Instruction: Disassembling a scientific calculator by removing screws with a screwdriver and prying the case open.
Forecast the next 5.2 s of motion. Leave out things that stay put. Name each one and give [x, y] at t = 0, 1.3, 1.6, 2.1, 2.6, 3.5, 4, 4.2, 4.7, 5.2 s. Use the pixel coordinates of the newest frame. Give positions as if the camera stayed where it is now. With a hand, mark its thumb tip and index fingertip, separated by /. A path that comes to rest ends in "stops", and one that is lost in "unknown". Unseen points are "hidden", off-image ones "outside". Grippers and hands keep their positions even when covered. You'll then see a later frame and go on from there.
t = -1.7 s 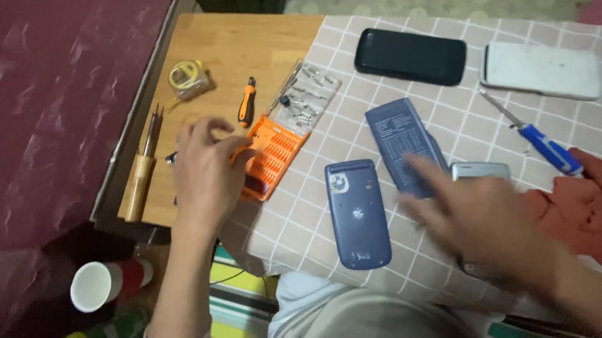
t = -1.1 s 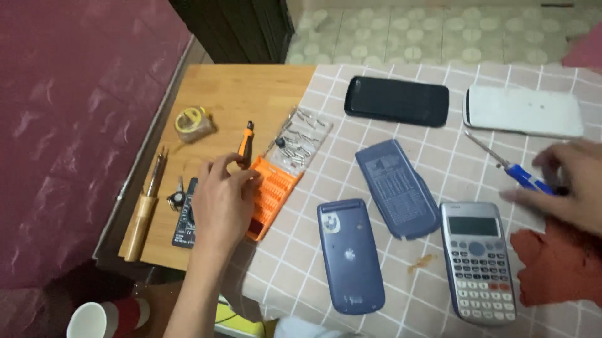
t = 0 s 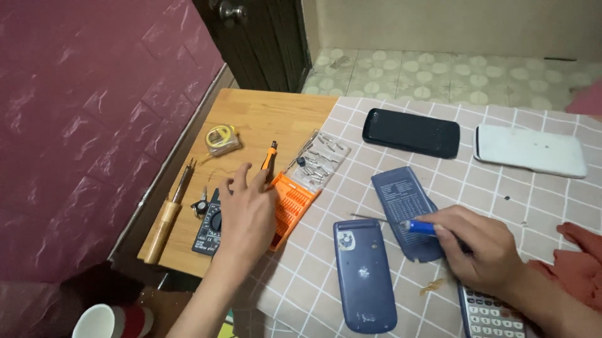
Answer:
blue and grey screwdriver: [417, 227] [429, 221] [428, 221] [428, 217] [423, 215] [422, 212] [429, 208] [429, 207] [427, 207] [424, 214]
left hand: [258, 208]/[267, 213] [268, 198]/[262, 195] [273, 199]/[270, 191] [335, 228]/[333, 229] [358, 240]/[355, 234] [360, 229]/[355, 230] [380, 221]/[374, 221] [382, 223]/[376, 223] [384, 218]/[382, 218] [390, 229]/[387, 217]
right hand: [437, 231]/[421, 221] [437, 229]/[426, 216] [436, 228]/[424, 216] [437, 224]/[424, 214] [437, 221]/[423, 216] [432, 224]/[421, 213] [435, 218]/[422, 211] [436, 218]/[423, 211] [436, 218]/[421, 212] [409, 245]/[418, 205]

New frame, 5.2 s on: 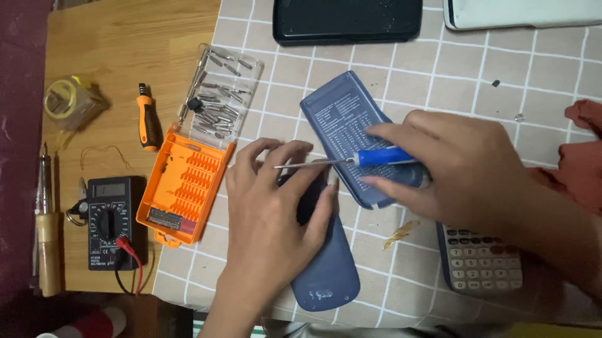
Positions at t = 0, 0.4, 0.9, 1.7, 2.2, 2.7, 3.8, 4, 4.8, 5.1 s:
blue and grey screwdriver: [373, 157] [387, 134] [393, 128] [396, 121] [394, 123] [395, 121] [406, 114] [410, 120] [460, 116] [464, 147]
blue calculator with worn sticker on its back: [318, 241] [318, 241] [318, 241] [318, 241] [318, 241] [318, 241] [318, 241] [321, 239] [324, 254] [327, 258]
left hand: [333, 182]/[325, 164] [337, 171]/[336, 165] [336, 163]/[334, 165] [310, 170]/[313, 172] [319, 174]/[318, 174] [336, 184]/[319, 177] [336, 212]/[306, 181] [339, 214]/[312, 177] [365, 243]/[347, 190] [365, 267]/[323, 181]
right hand: [367, 189]/[371, 130] [393, 148]/[392, 105] [393, 144]/[395, 98] [393, 139]/[396, 108] [392, 140]/[396, 106] [390, 141]/[395, 108] [414, 117]/[421, 98] [404, 137]/[417, 110] [467, 93]/[454, 99] [450, 139]/[451, 133]

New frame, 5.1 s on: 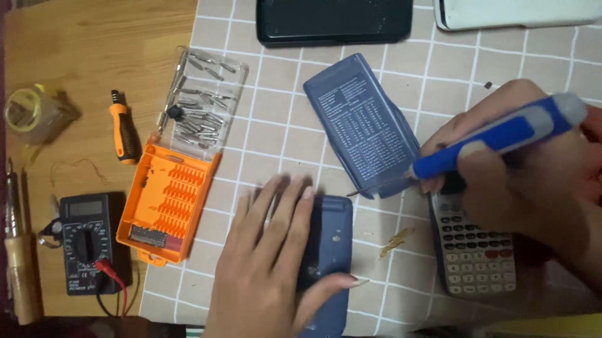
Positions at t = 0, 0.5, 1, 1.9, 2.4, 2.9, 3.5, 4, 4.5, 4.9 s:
blue and grey screwdriver: [456, 154] [453, 175] [451, 170] [455, 167] [453, 167] [446, 168] [450, 162] [450, 168] [430, 177] [378, 192]
left hand: [359, 279]/[313, 191] [357, 263]/[322, 207] stops
right hand: [443, 148]/[442, 138] [445, 178]/[441, 160] [429, 173]/[412, 193] [453, 167]/[440, 147] [442, 167]/[428, 148] [437, 170]/[419, 157] [442, 156]/[430, 144] [437, 166]/[438, 145] [374, 206]/[421, 118] [350, 220]/[346, 170]

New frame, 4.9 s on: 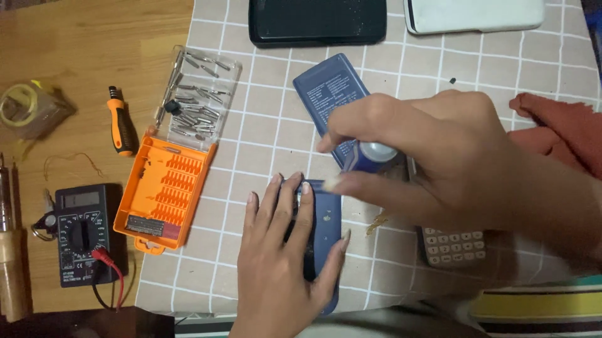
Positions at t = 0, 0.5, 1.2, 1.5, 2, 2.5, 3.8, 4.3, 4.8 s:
blue and grey screwdriver: [362, 160] [418, 167] [392, 152] [398, 146] [381, 133] [380, 149] [413, 141] [423, 108] [432, 77]
right hand: [339, 184]/[334, 143] [385, 172]/[365, 131] [370, 203]/[385, 123] [370, 179]/[414, 131] [327, 159]/[363, 140] [363, 198]/[357, 117] [370, 172]/[421, 148] unknown

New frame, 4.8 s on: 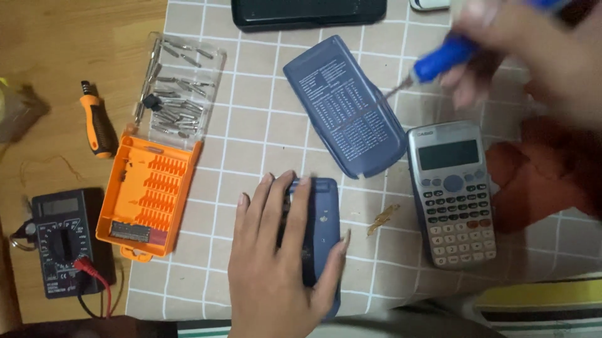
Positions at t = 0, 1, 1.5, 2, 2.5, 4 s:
blue and grey screwdriver: [440, 62] [455, 142] [445, 158] [437, 163] [364, 168] [321, 260]
left hand: [343, 241]/[311, 182] [352, 237]/[336, 197] [354, 239]/[336, 199] [354, 239]/[337, 201] [352, 237]/[339, 200] [122, 173]/outside
right hand: [457, 36]/[455, 62] [447, 132]/[448, 115] [430, 163]/[427, 140] [414, 167]/[424, 155] [360, 188]/[354, 144] unknown

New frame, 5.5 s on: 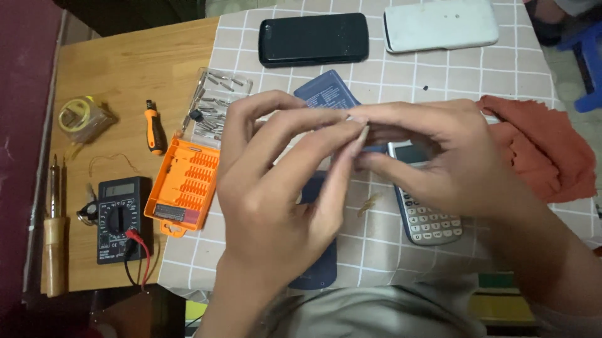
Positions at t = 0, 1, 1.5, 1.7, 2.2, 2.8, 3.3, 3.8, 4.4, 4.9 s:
blue and grey screwdriver: [369, 143] [359, 137] [358, 149] [345, 145] [343, 137] [363, 152] [362, 140] [420, 105] [432, 109] hidden
left hand: [356, 128]/[358, 126] [386, 149]/[369, 130] [371, 151]/[355, 141] [336, 141]/[352, 139] [341, 131]/[338, 133] [330, 229]/[307, 157] [339, 222]/[308, 170] [339, 217]/[307, 168] [326, 215]/[316, 164] [159, 158]/[160, 151]
right hand: [351, 165]/[346, 117] [332, 163]/[374, 141] [322, 169]/[351, 149] [332, 173]/[324, 141] [318, 170]/[330, 133] [323, 182]/[374, 152] [300, 158]/[375, 136] [433, 41]/[447, 67] [451, 44]/[452, 81] unknown

